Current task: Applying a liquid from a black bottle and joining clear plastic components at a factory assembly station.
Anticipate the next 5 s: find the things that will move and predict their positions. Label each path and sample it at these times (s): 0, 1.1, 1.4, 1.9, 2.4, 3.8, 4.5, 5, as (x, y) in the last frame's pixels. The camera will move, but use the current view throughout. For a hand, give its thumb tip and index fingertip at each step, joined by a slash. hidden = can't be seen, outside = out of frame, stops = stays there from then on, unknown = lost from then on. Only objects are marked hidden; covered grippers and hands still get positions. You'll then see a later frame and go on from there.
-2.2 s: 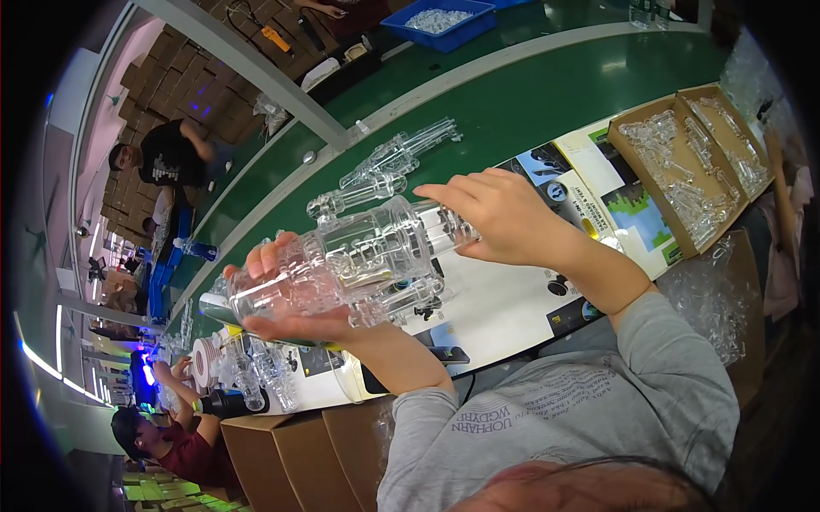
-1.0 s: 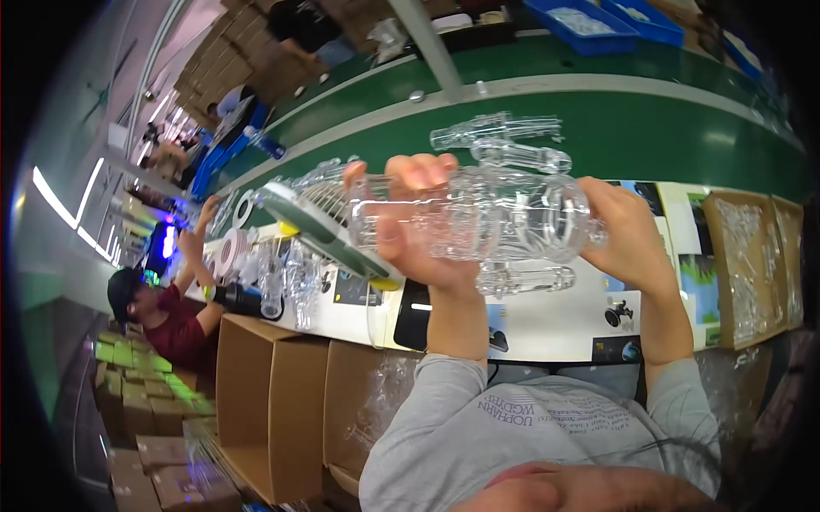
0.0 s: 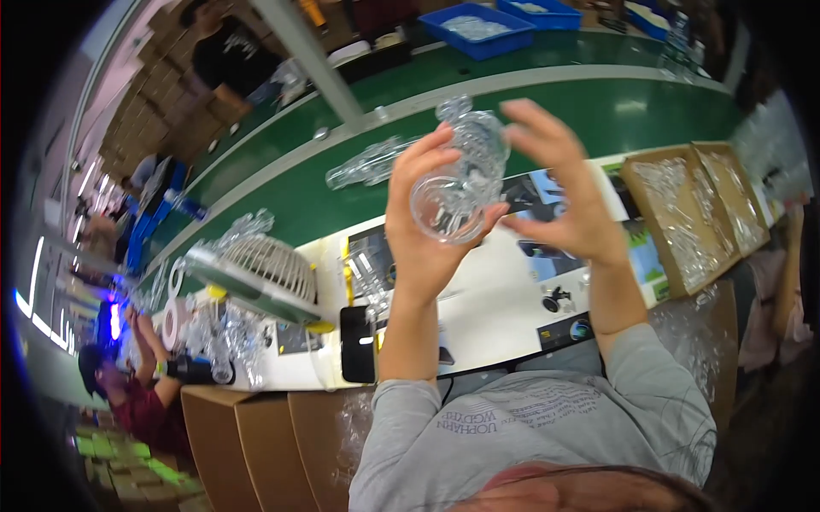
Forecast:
clear plastic toy gun body: (464, 169) (579, 110) (577, 114) (554, 115) stops
clear plastic toy gun body: (249, 351) (249, 351) (249, 351) (249, 351) (249, 351) (209, 250) (548, 214) (687, 87)
left hand: (506, 214)/(446, 149) (319, 229)/(263, 199) (323, 221)/(270, 190) (421, 256)/(362, 207) (241, 355)/(219, 353) (266, 380)/(233, 403) (508, 333)/(499, 326) (489, 334)/(488, 314)
right hand: (515, 217)/(512, 131) (551, 116)/(524, 98) (550, 121)/(525, 104) (518, 163)/(506, 133) (530, 193)/(521, 174) (505, 250)/(490, 218) (532, 290)/(527, 258) (677, 123)/(665, 116)

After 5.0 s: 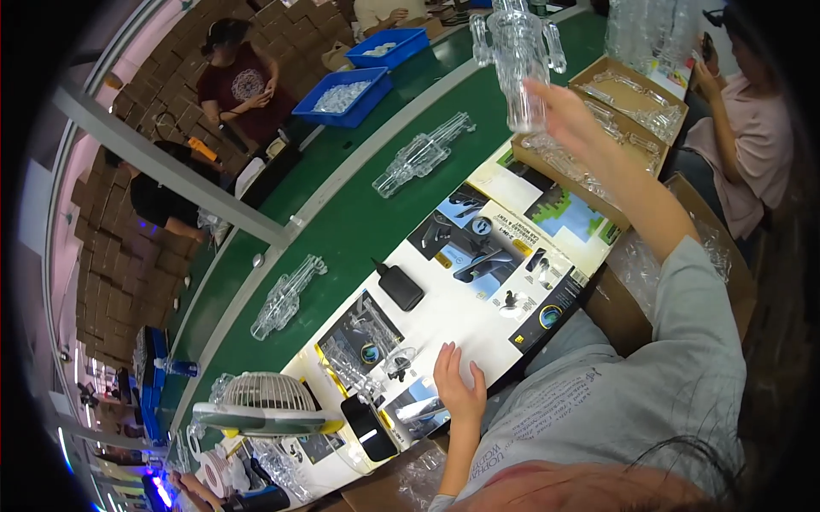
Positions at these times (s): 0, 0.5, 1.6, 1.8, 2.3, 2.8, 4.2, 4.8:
clear plastic toy gun body: (518, 45) (522, 43) (522, 71) (522, 72) (525, 72) (502, 88) stops
clear plastic toy gun body: (278, 468) (278, 468) (278, 468) (278, 468) (278, 468) (278, 468) (233, 484) (298, 359)
left hand: (470, 366)/(457, 350) (470, 373)/(463, 358) (473, 375)/(465, 368) (472, 375)/(465, 368) (467, 372)/(461, 361) (442, 388)/(438, 377) (281, 486)/(284, 498) (372, 425)/(323, 408)
right hand: (527, 85)/(517, 85) (509, 53)/(515, 66) (505, 74)/(511, 79) (507, 81)/(514, 82) (502, 68)/(504, 66) (436, 225)/(421, 209) (444, 248)/(431, 238) (443, 251)/(432, 241)

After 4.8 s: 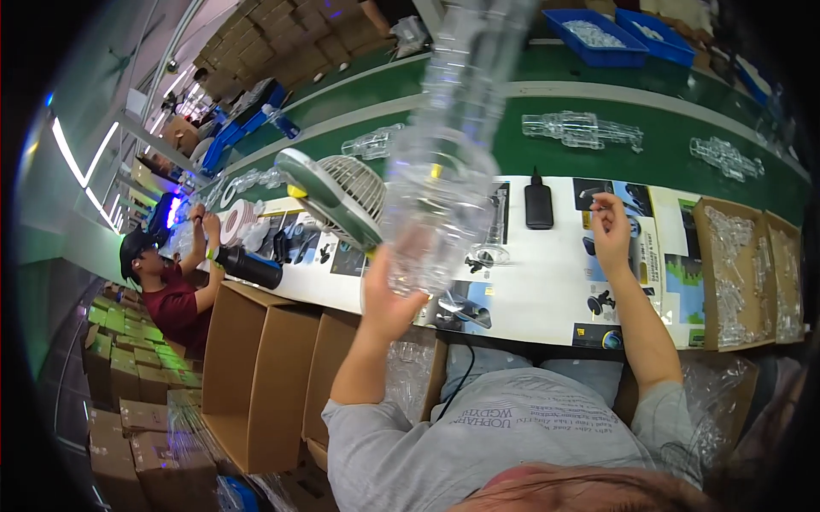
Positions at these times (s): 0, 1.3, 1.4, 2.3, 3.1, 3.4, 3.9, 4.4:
clear plastic toy gun body: (445, 173) (616, 148) (622, 150) (655, 165) (666, 167) (666, 152) (652, 133) (647, 136)
left hand: (434, 280)/(410, 232) (580, 232)/(562, 194) (581, 230)/(563, 194) (575, 227)/(567, 198) (578, 228)/(570, 200) unknown
right hand: (595, 214)/(595, 199) (572, 215)/(581, 191) (586, 205)/(591, 186) (649, 183)/(631, 176) (653, 177)/(640, 172) (650, 152)/(637, 152) (618, 120)/(618, 131) (606, 138)/(611, 142)

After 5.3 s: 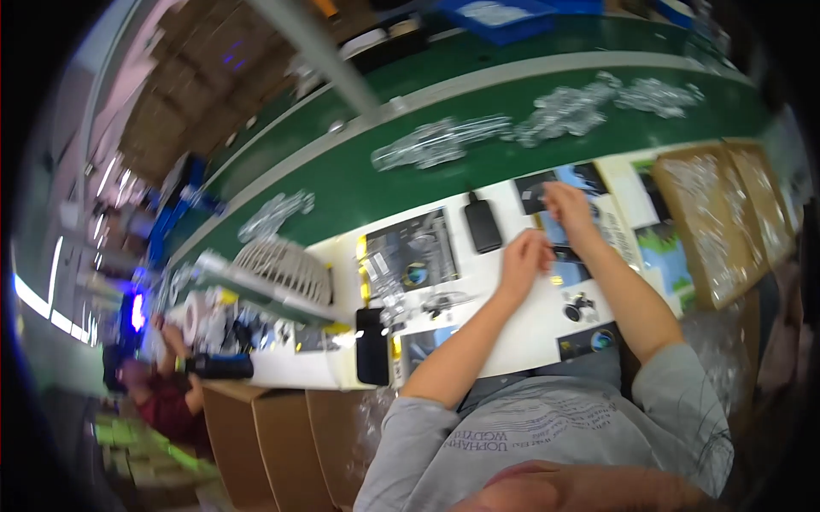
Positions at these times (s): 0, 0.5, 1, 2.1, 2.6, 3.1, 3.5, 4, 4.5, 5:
left hand: (536, 232)/(548, 247) (579, 270)/(578, 272) (577, 279)/(577, 276) stops
right hand: (546, 185)/(546, 201) (562, 180)/(565, 195) stops

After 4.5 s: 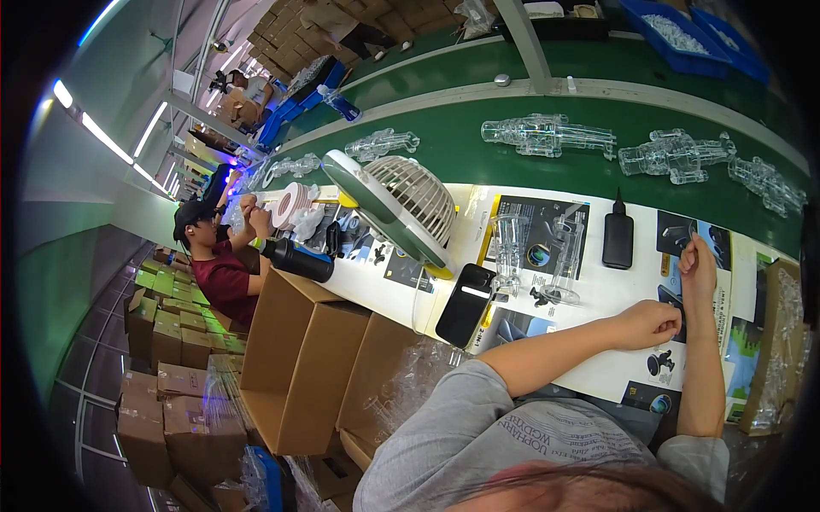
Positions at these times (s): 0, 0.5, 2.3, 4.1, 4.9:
clear plastic bag of parts: (410, 384) (410, 384) (410, 384) (469, 380) (437, 395)
left hand: (669, 336)/(670, 332) (669, 336)/(669, 332) (670, 335)/(670, 332) (436, 344)/(430, 348) (418, 370)/(413, 370)
right hand: (697, 235)/(693, 248) (696, 235)/(692, 248) (695, 235)/(691, 248) (716, 230)/(711, 244) (720, 232)/(714, 247)

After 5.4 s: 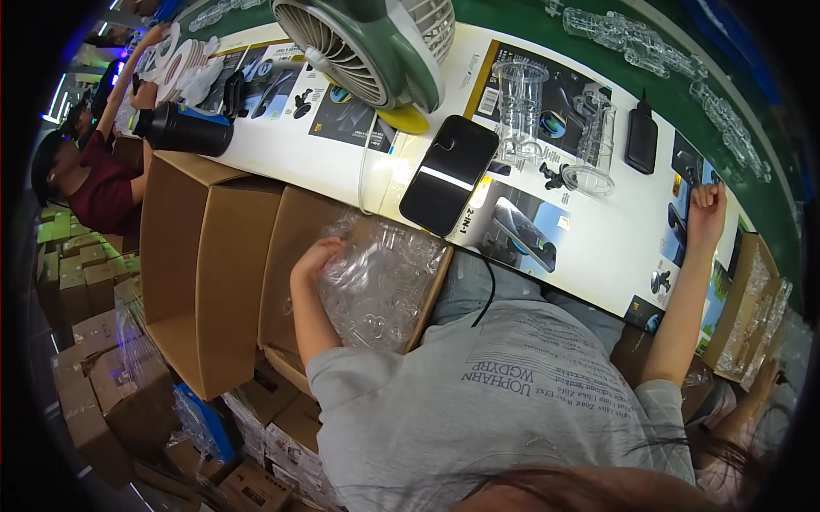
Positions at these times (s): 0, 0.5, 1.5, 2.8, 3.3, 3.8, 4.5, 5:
left hand: (337, 251)/(336, 252) (348, 217)/(344, 217) (331, 234)/(326, 228) (308, 234)/(308, 236) (272, 225)/(277, 220) (366, 234)/(363, 230) (361, 235)/(356, 238) (376, 234)/(366, 225)

